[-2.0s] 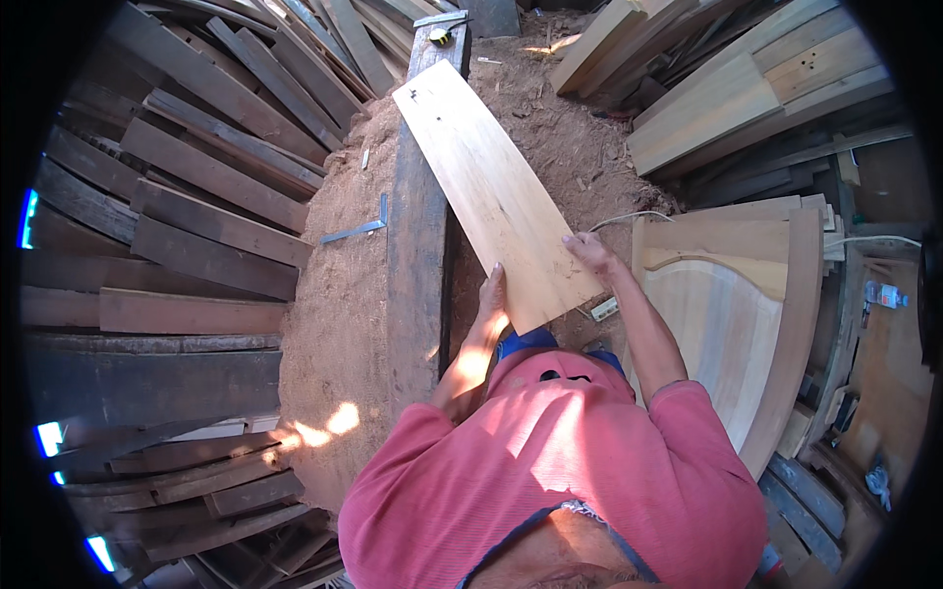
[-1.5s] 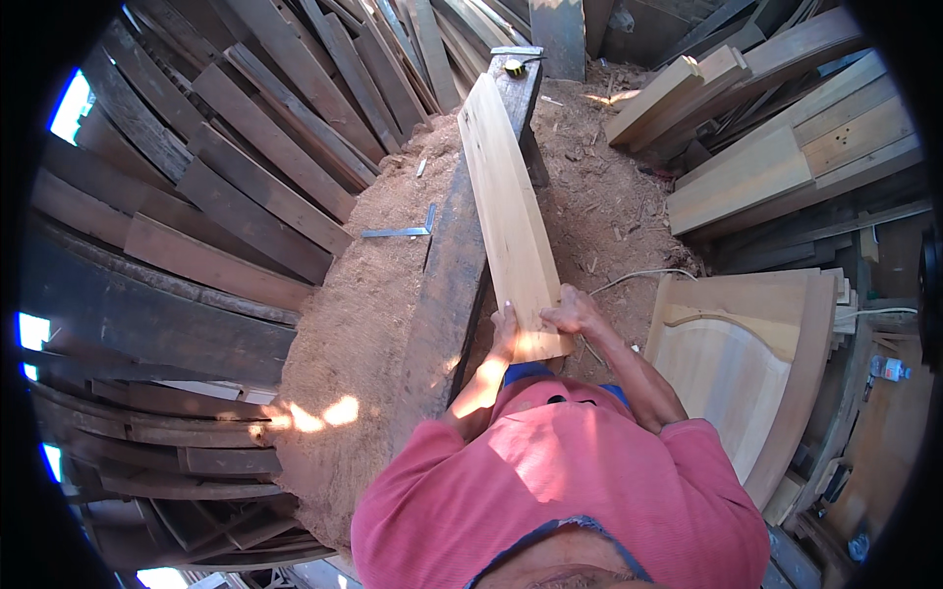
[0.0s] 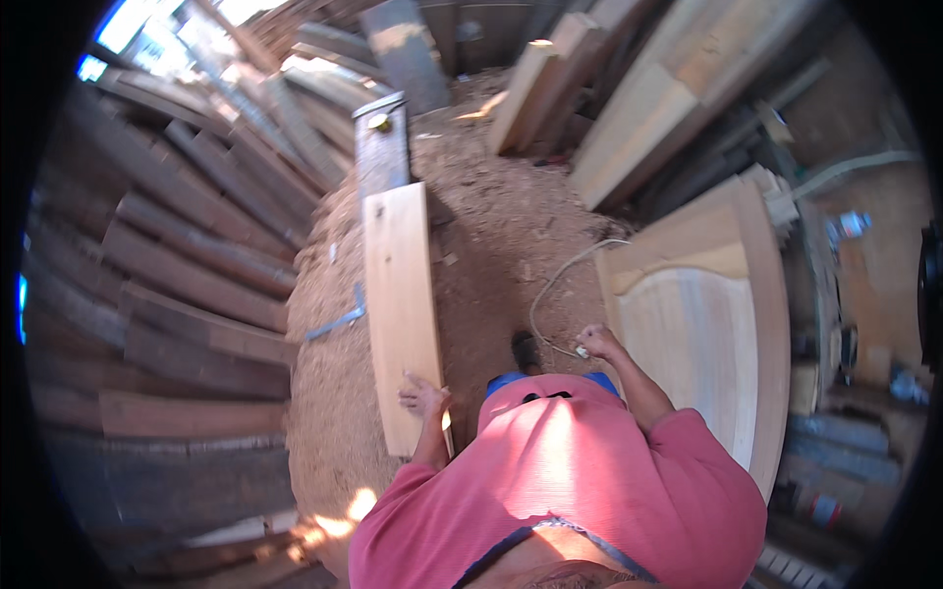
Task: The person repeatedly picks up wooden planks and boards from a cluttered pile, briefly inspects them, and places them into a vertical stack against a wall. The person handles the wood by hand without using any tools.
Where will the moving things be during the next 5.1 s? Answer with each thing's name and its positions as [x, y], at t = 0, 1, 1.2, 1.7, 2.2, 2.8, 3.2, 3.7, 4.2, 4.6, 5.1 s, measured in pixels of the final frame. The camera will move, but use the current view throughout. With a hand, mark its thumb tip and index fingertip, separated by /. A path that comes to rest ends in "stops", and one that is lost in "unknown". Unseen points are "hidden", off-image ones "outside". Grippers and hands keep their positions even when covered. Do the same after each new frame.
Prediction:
pale wooden plank with dark knots: [402, 312] [438, 296] stops
wooden door with arched panel: [703, 350] [777, 459] [778, 454] [757, 429] [749, 421] [741, 428] [732, 425] [720, 436] stops
wide tan wooden board: hidden [798, 402] [798, 402] [780, 389] [774, 381] [752, 408] [748, 404] [826, 433] [884, 356] [891, 303] [643, 352]
left hand: [446, 388]/[403, 375] [707, 344]/[726, 326] [773, 351]/[795, 335] [777, 350]/[783, 336] [778, 352]/[784, 337] [777, 350]/[782, 337] [775, 348]/[781, 338] [806, 428]/[817, 412] [889, 428]/[907, 375] [889, 348]/[893, 259] [551, 313]/[552, 304]
right hand: [576, 338]/[582, 344] [766, 392]/[767, 390] [805, 417]/[805, 415] [789, 406]/[802, 400] [789, 395]/[804, 389] [756, 431]/[761, 425] [752, 426]/[756, 420] [849, 445]/[859, 430] [809, 419]/[821, 405] [861, 422]/[880, 400] [705, 368]/[715, 347]

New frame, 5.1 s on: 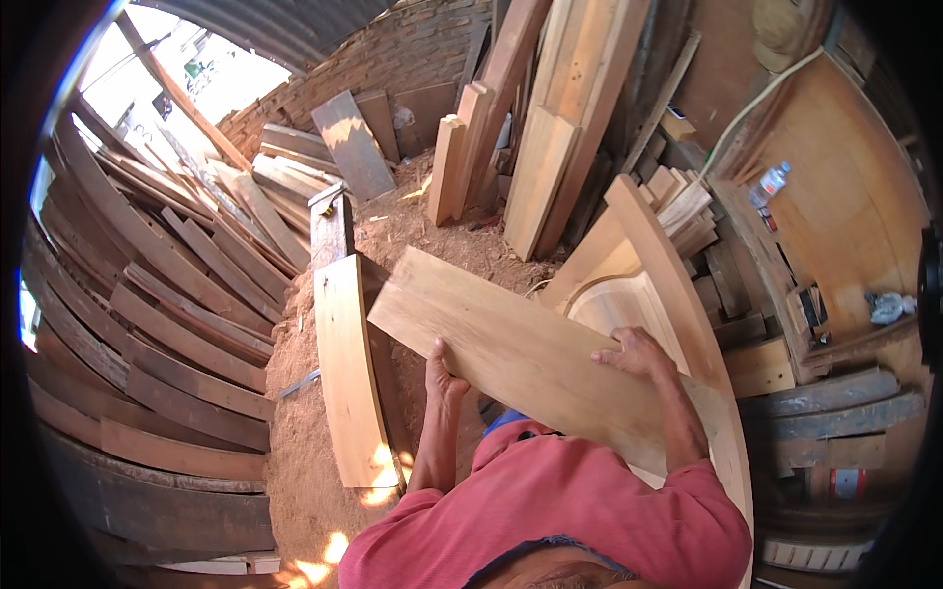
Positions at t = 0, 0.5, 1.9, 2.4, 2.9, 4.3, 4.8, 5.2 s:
wide tan wooden board: [538, 361] [524, 365] [494, 293] [408, 203] [349, 265] [350, 360] [353, 359] [352, 368]
left hand: [440, 336]/[448, 332] [467, 348]/[468, 347] [468, 277]/[476, 283] [397, 216]/[398, 220] [365, 268]/[365, 278] [368, 319]/[348, 339] [370, 321]/[350, 342] [359, 315]/[343, 333]
right hand: [593, 360]/[613, 341] [567, 364]/[590, 357] [504, 275]/[525, 291] [421, 181]/[436, 184] [342, 235]/[351, 228] [348, 212]/[341, 200] [346, 221]/[337, 214] [327, 234]/[328, 234]

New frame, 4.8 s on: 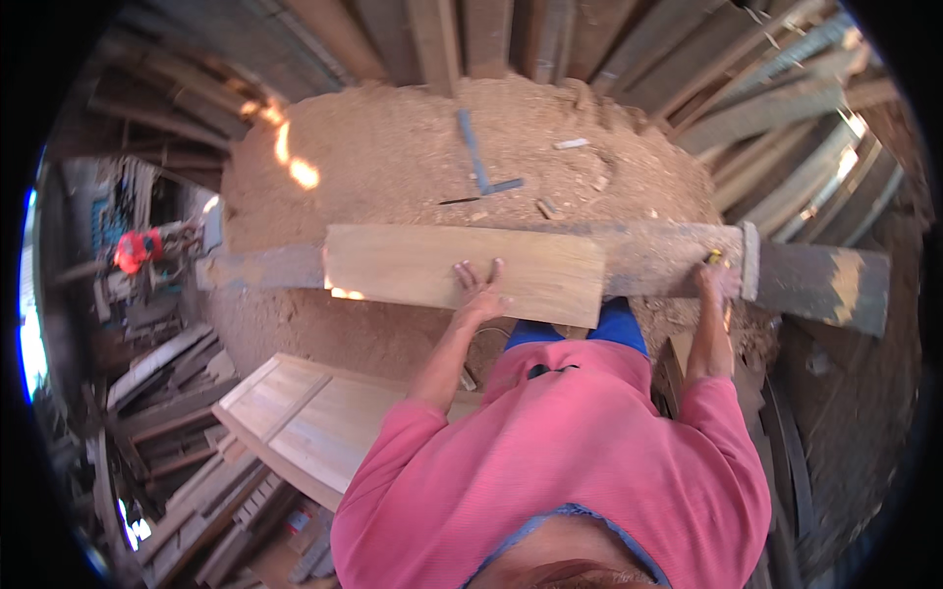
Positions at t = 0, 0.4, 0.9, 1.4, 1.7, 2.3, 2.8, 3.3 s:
yellow and black tape measure: [715, 261] [690, 250] [499, 295] [566, 315] [665, 284] [686, 271] stops
left hand: [509, 302]/[496, 260] [518, 294]/[510, 254] [500, 309]/[509, 307] [499, 280]/[487, 248] [502, 284]/[487, 240] [500, 295]/[483, 243] [460, 305]/[458, 316] [431, 296]/[448, 292]
right hand: [703, 266]/[724, 253] [683, 249]/[690, 238] [496, 300]/[508, 270] [560, 316]/[579, 290] [656, 282]/[681, 273] [639, 244]/[644, 238] [598, 251]/[605, 240] [617, 268]/[619, 273]

